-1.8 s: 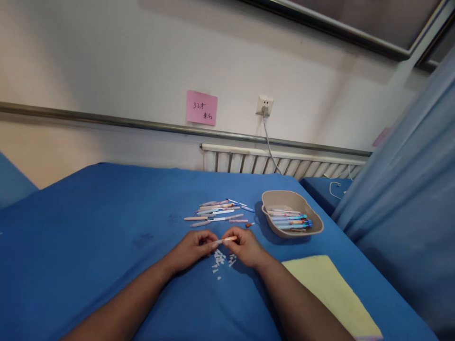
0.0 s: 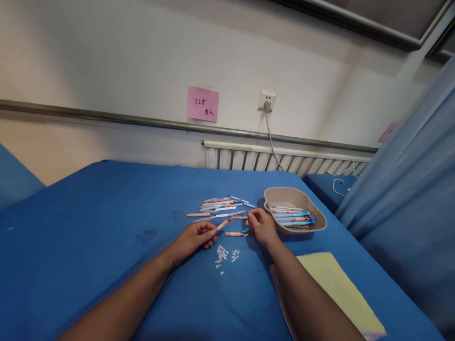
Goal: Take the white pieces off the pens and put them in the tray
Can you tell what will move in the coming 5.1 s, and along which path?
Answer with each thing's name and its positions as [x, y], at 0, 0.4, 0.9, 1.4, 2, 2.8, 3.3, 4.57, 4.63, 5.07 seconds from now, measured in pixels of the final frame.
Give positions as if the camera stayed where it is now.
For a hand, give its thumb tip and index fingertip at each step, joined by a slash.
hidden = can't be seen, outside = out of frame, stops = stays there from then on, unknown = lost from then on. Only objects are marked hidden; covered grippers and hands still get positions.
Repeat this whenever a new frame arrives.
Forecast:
peach pen: [221, 225] [224, 227] [225, 228] [223, 229] [225, 232] [227, 229] [227, 230] [304, 204] stops
small orange pen top: [250, 223] [241, 221] [237, 220] [235, 222] [237, 224] [236, 220] [237, 223] hidden hidden hidden
left hand: [219, 232]/[217, 235] [220, 235]/[218, 236] [221, 236]/[219, 238] [221, 235]/[219, 238] [223, 238]/[221, 238] [224, 234]/[223, 239] [224, 237]/[223, 236] [297, 206]/[293, 206] [294, 207]/[291, 207] [295, 211]/[292, 208]
right hand: [249, 213]/[248, 217] [245, 215]/[245, 215] [243, 216]/[243, 216] [239, 219]/[241, 219] [239, 219]/[241, 223] [241, 217]/[238, 215] [240, 217]/[241, 222] unknown

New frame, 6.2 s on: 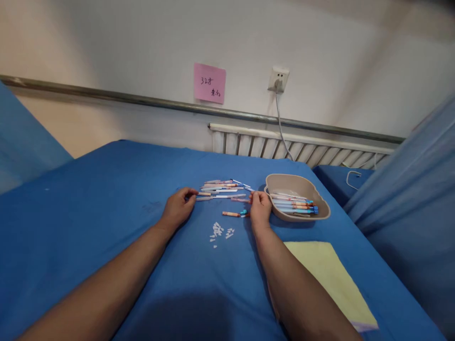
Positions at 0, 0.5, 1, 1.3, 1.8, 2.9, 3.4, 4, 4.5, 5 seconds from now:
white refill with blue tip: [230, 196] [230, 196] [230, 196] [230, 196] [222, 203] [217, 214] [219, 215] [219, 217] [218, 218] [232, 193]
translucent pen front section: [189, 202] [189, 202] [189, 202] [189, 202] [189, 202] [189, 202] [189, 202] [189, 202] [189, 202] [182, 192]
left hand: [195, 197]/[197, 194] [196, 200]/[200, 197] [200, 204]/[204, 200] [206, 208]/[210, 199] [210, 211]/[215, 204] [212, 205]/[215, 202] [191, 190]/[193, 189] [192, 192]/[194, 191] [202, 203]/[203, 201] [199, 196]/[198, 197]
right hand: [255, 193]/[251, 195] [248, 202]/[246, 203] [239, 205]/[238, 207] [241, 204]/[239, 198] [238, 204]/[235, 200] [226, 214]/[224, 208] [229, 216]/[227, 215] [232, 219]/[230, 219] [228, 220]/[228, 219] [236, 205]/[235, 207]

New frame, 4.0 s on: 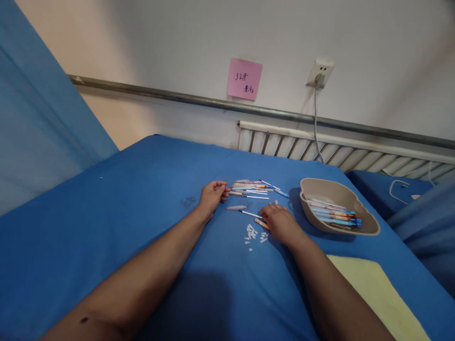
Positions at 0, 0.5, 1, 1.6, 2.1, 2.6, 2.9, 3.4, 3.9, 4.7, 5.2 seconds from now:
white refill with blue tip: [251, 214] [250, 215] [265, 192] [261, 198] [266, 201] [267, 202] [267, 204] [267, 203] [267, 203] [267, 199] [259, 204]
translucent pen front section: [236, 207] [236, 207] [232, 189] [237, 190] [242, 193] [242, 190] [245, 196] [245, 199] [244, 200] [253, 204] [256, 206]
left hand: [226, 187]/[227, 185] [235, 199]/[235, 196] [233, 191]/[231, 192] [237, 194]/[237, 191] [238, 198]/[238, 196] [236, 185]/[247, 193] [241, 189]/[250, 196] [244, 193]/[250, 196] [244, 193]/[250, 196] [252, 207]/[248, 215] [254, 212]/[257, 215]
right hand: [264, 217]/[261, 217] [261, 218]/[259, 216] [271, 204]/[268, 205] [271, 200]/[269, 204] [271, 198]/[272, 199] [276, 195]/[275, 200] [275, 196]/[274, 201] [275, 196]/[273, 200] [276, 196]/[274, 199] [282, 194]/[277, 197] [267, 202]/[265, 204]

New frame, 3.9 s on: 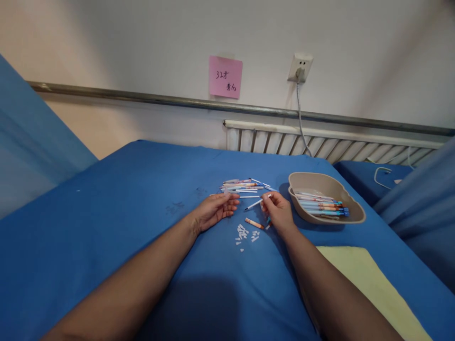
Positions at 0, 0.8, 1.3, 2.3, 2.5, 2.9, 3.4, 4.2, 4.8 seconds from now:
white refill with blue tip: [257, 203] [256, 198] [249, 205] [257, 197] [266, 194] [260, 197] [258, 197] [261, 197] [258, 199]
translucent pen front section: [225, 205] [235, 207] [238, 210] [231, 201] [225, 195] [226, 195] [225, 195] [231, 199] [232, 201]
left hand: [232, 195]/[239, 197] [241, 209]/[238, 217] [244, 213]/[247, 216] [236, 204]/[235, 203] [227, 199]/[226, 197] [228, 199]/[227, 199] [228, 199]/[225, 202] [240, 203]/[235, 208] [240, 205]/[236, 210]
right hand: [264, 195]/[263, 198] [269, 193]/[266, 195] [254, 202]/[254, 204] [266, 193]/[264, 199] [276, 188]/[272, 195] [269, 191]/[266, 198] [268, 191]/[265, 198] [271, 191]/[267, 198] [267, 193]/[264, 200]

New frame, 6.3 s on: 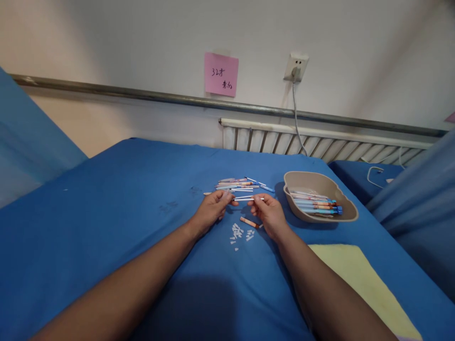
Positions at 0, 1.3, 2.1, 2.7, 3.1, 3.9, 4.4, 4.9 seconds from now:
white refill with blue tip: [246, 200] [245, 200] [251, 196] [250, 197] [245, 202] [246, 205] [230, 194] [227, 191]
translucent pen front section: [228, 199] [227, 200] [226, 201] [227, 202] [230, 206] [237, 210] [225, 204] [224, 202]
left hand: [234, 194]/[234, 199] [231, 193]/[234, 197] [233, 204]/[234, 202] [233, 205]/[234, 205] [236, 210]/[238, 209] [242, 209]/[245, 215] [228, 197]/[237, 197] [228, 198]/[231, 193]
right hand: [255, 196]/[253, 200] [254, 197]/[251, 200] [262, 192]/[259, 196] [261, 193]/[258, 197] [255, 196]/[252, 200] [257, 197]/[244, 195] [262, 193]/[256, 196] [265, 193]/[265, 194]

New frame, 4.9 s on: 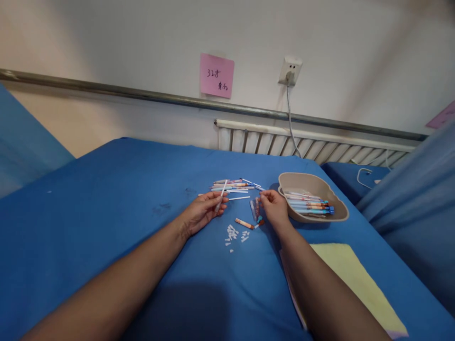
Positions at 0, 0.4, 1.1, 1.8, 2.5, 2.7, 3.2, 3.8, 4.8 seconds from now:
white refill with blue tip: [223, 192] [227, 194] [237, 205] [238, 207] [240, 208] [239, 210] [239, 207] stops
translucent pen front section: [219, 204] [221, 205] [228, 210] [228, 210] [230, 212] [230, 211] [230, 207] [230, 204] [232, 204]
pink patterned pen barrel: [252, 209] [248, 206] [261, 194] [255, 198] [250, 205] [249, 209] [248, 207] [250, 206] [251, 204]
left hand: [224, 199]/[226, 195] [226, 203]/[226, 198] [234, 211]/[235, 208] [234, 211]/[235, 209] [234, 213]/[232, 211] [234, 214]/[232, 212] [230, 203]/[223, 209] [229, 202]/[228, 201] [230, 204]/[228, 200]
right hand: [260, 194]/[260, 195] [251, 212]/[249, 206] [259, 193]/[264, 190] [251, 199]/[255, 196] [243, 210]/[246, 207] [242, 212]/[245, 210] [243, 208]/[245, 208] stops

